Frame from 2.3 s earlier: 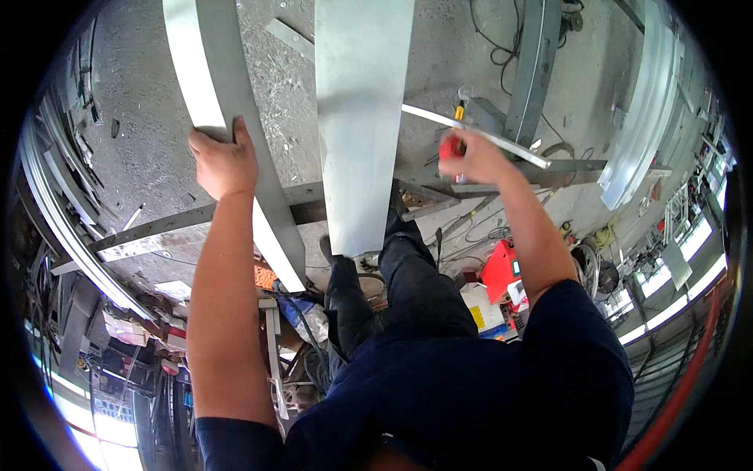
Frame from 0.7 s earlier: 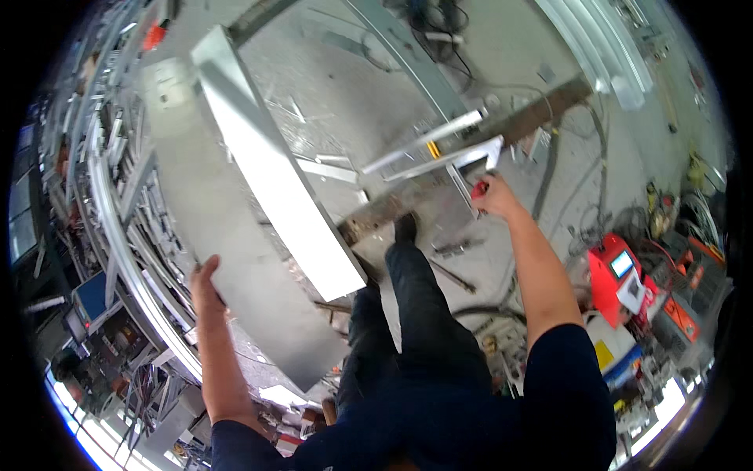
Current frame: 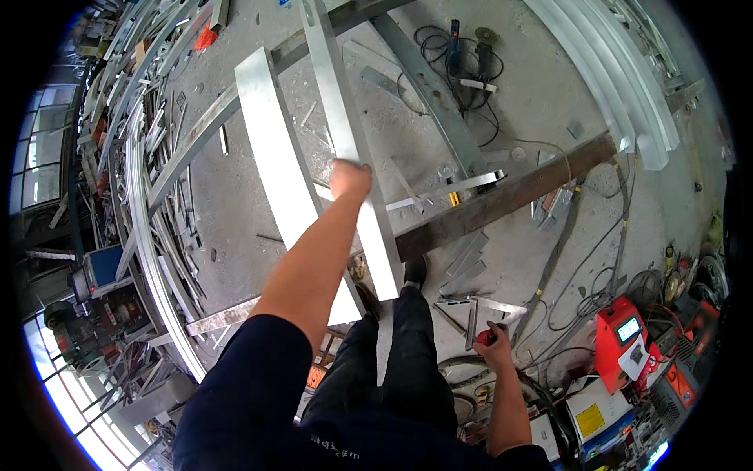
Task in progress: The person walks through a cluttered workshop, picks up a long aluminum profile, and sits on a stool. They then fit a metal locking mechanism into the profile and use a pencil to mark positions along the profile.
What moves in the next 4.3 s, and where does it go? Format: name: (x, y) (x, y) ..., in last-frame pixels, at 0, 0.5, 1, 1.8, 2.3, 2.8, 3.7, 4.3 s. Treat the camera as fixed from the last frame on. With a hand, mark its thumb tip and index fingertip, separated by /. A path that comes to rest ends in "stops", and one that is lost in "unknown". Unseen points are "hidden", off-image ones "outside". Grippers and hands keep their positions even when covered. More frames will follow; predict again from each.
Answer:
long aluminum profile: (345, 135) (356, 152) (370, 140) (357, 132) (357, 132) (338, 124) (366, 185) (366, 185)
red tape measure: (485, 338) (464, 321) (451, 306) (444, 272) (411, 234) (396, 229) stops
metal triangle square: (485, 314) (465, 289) (456, 275) (444, 244) (408, 216) (400, 224) stops
left hand: (365, 168)/(335, 166) (330, 207)/(294, 203) (406, 232)/(371, 213) (366, 242)/(354, 223) (305, 299)/(292, 290) (304, 325)/(299, 321) (309, 347)/(306, 343) (297, 314)/(291, 300)
right hand: (474, 347)/(487, 323) (455, 332)/(468, 300) (450, 310)/(463, 279) (436, 284)/(451, 257) (411, 244)/(417, 218) (382, 284)/(396, 256) (380, 389)/(392, 381) (353, 426)/(356, 423)

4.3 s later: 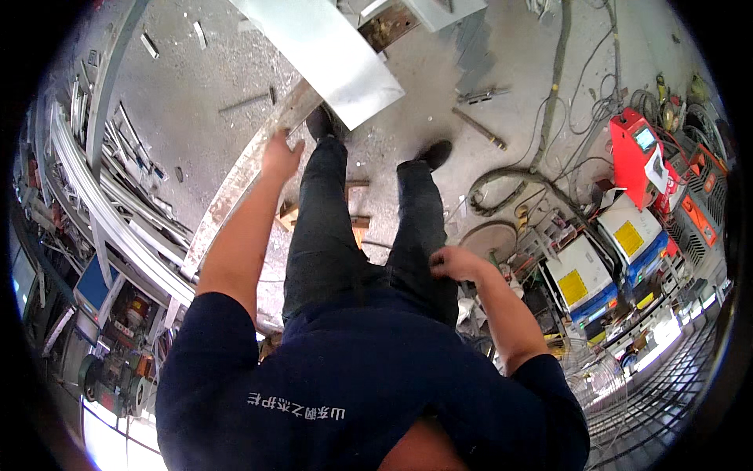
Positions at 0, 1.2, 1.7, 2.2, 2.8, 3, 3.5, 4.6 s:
wooden stool with orange woven seat: (355, 218) (384, 207) (395, 169) stops
left hand: (303, 145)/(288, 133) (289, 94)/(277, 89) (301, 85)/(288, 84) (300, 107)/(263, 87) (293, 198)/(284, 195) (335, 231)/(324, 233) (358, 246)/(349, 245) (450, 249)/(448, 242)
right hand: (434, 275)/(434, 270) (414, 208)/(420, 205) (394, 134)/(401, 124) (417, 173)/(420, 155) (439, 163)/(445, 153) (425, 149)/(430, 135) (426, 158)/(427, 146) (463, 220)/(462, 215)

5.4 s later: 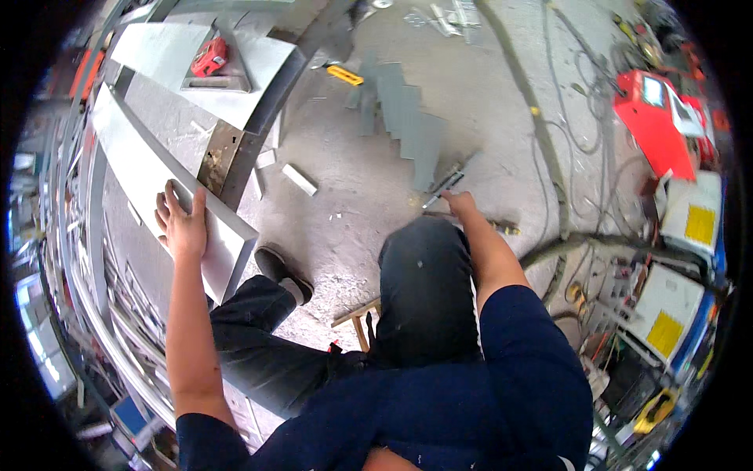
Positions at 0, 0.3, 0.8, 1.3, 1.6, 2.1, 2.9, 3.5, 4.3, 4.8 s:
long aluminum profile: (159, 183) (162, 190) (141, 202) (122, 234) (115, 239) (98, 248) (94, 280) (89, 294) stops
metal locking mechanism: (448, 183) (442, 187) (491, 158) (354, 261) (264, 289) (258, 253) (182, 333) (188, 375) (123, 315) (131, 341)
left hand: (201, 192)/(167, 184) (199, 204)/(167, 190) (206, 192)/(174, 185) (223, 237)/(190, 242) (225, 254)/(242, 247) (228, 250)/(245, 234) (214, 260)/(245, 233) (283, 350)/(293, 321) (182, 335)/(188, 329) (141, 288)/(113, 264)
right hand: (440, 193)/(452, 200) (436, 182)/(442, 189) (500, 156)/(493, 144) (374, 193)/(376, 177) (283, 233)/(296, 229) (275, 192)/(281, 200) (214, 267)/(227, 256) (210, 291)/(224, 271) (155, 281)/(159, 246) (179, 314)/(186, 255)

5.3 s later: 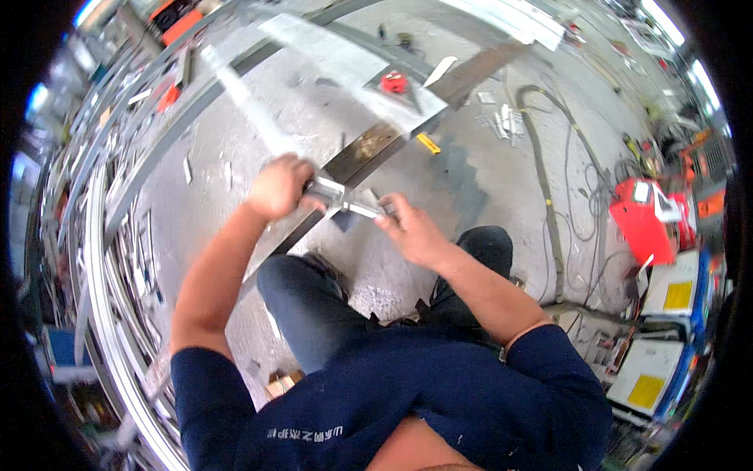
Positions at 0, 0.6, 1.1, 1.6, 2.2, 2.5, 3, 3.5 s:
metal locking mechanism: (333, 195) (349, 252) (333, 247) (317, 213) (328, 227) (327, 184) (317, 189) (309, 182)
wooden pencil: hidden hidden hidden hidden (356, 198) (359, 166) (375, 185) (351, 173)
left hand: (320, 214)/(304, 178) (350, 270)/(312, 248) (357, 229)/(330, 245) (317, 204)/(297, 230) (358, 223)/(321, 221) (323, 200)/(307, 179) (297, 187)/(305, 169) (289, 176)/(293, 148)
right hand: (374, 222)/(378, 207) (385, 243)/(370, 196) (646, 337)/(661, 306) unknown

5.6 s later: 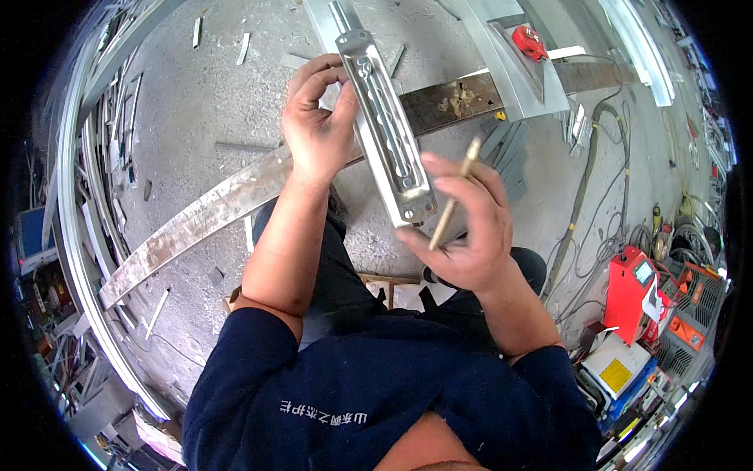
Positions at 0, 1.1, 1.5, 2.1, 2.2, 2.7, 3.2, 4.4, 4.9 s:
metal locking mechanism: (386, 130) (378, 116) (393, 117) (379, 121) (380, 121) (385, 118) (382, 115) stops
wooden pencil: (455, 194) (441, 179) (448, 138) (423, 144) (424, 143) (433, 152) stops
left hand: (352, 86)/(347, 78) (345, 87)/(342, 64) (353, 79)/(354, 65) (360, 90)/(354, 61) (363, 92)/(356, 62) (365, 89)/(354, 61) (360, 86)/(353, 55) (387, 202)/(343, 57) (393, 194)/(340, 66)
right hand: (407, 225)/(438, 173) (424, 196)/(428, 175) (427, 202)/(430, 168) (387, 197)/(409, 133) (395, 185)/(406, 132) (413, 237)/(416, 142) (414, 231)/(413, 140) (417, 228)/(418, 140) (418, 229)/(420, 139)

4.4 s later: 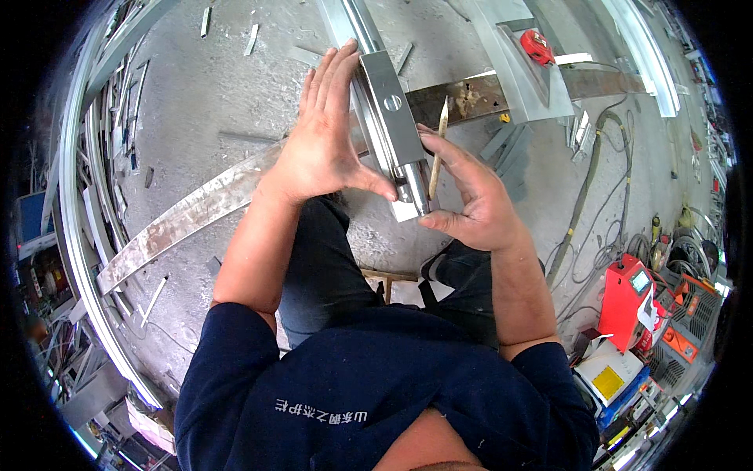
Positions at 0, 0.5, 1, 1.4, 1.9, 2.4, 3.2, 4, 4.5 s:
wooden pencil: (439, 147) (441, 149) (444, 152) (446, 153) (440, 157) (438, 153) (437, 151) (456, 143) (500, 128)
left hand: (391, 198)/(355, 53) (397, 189)/(351, 62) (397, 186)/(354, 58) (396, 191)/(350, 56) (400, 197)/(350, 64) (395, 194)/(352, 54) (390, 184)/(350, 56) (385, 184)/(352, 53) (391, 187)/(355, 55)
right hand: (420, 224)/(425, 138) (420, 226)/(426, 137) (426, 222)/(426, 141) (429, 221)/(427, 145) (426, 221)/(421, 152) (424, 219)/(420, 151) (424, 220)/(419, 151) (436, 215)/(439, 135) (495, 138)/(484, 114)

